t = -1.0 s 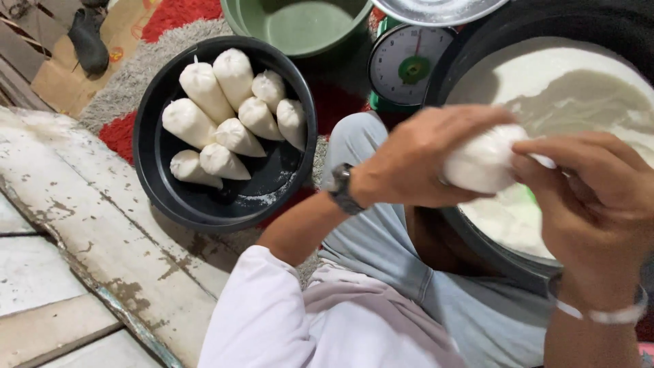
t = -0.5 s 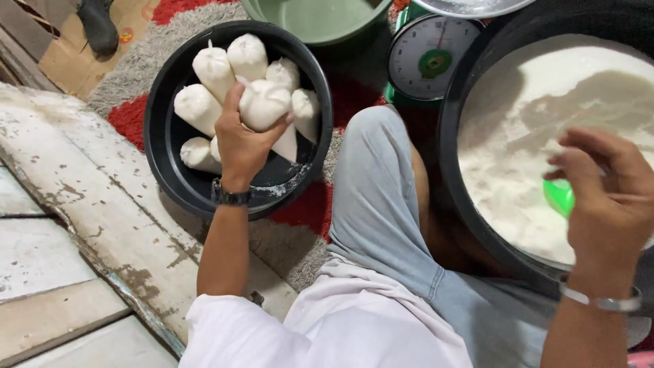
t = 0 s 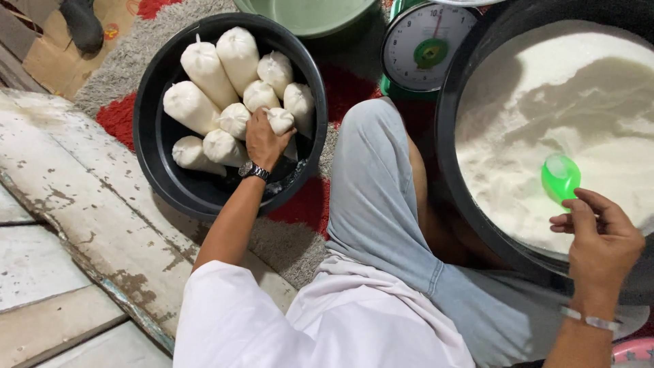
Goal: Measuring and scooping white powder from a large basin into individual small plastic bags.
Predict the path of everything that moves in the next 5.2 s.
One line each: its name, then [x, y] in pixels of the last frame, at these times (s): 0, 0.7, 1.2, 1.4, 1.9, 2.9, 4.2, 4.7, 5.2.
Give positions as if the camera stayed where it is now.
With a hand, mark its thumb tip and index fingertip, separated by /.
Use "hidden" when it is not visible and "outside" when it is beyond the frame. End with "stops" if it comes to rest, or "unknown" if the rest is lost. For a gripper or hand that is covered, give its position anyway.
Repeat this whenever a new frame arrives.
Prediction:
tied plastic bag of white powder: [281, 124] [288, 122] [307, 140] stops
green plastic scoop: [561, 179] [562, 183] [559, 192] [566, 204] [544, 188] stops
empty clear plastic bag: hidden hidden hidden hidden outside outside [590, 181] [586, 177] [584, 180]
left hand: [292, 131]/[268, 110] [303, 121]/[274, 115] [424, 113]/[425, 109] [584, 174]/[584, 170] [577, 197]/[576, 195] [577, 203]/[585, 201] [560, 164]/[580, 175] [535, 169]/[560, 172] [542, 175]/[571, 175]
right hand: [578, 204]/[580, 193] [560, 210]/[559, 209] [628, 232]/[642, 224] outside outside outside [586, 180]/[592, 179] [598, 189]/[603, 175] [587, 176]/[571, 180]

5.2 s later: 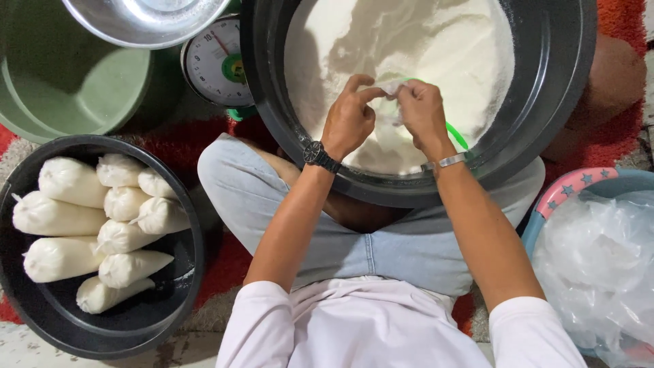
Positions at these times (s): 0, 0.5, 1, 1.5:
empty clear plastic bag: [390, 96] [387, 96] [371, 79] [377, 87]
left hand: [364, 111]/[382, 97] [361, 110]/[375, 84] [346, 98]/[359, 59] [360, 112]/[373, 77]
right hand: [396, 88]/[389, 99] [392, 84]/[385, 92] [421, 116]/[431, 106] [371, 102]/[391, 101]

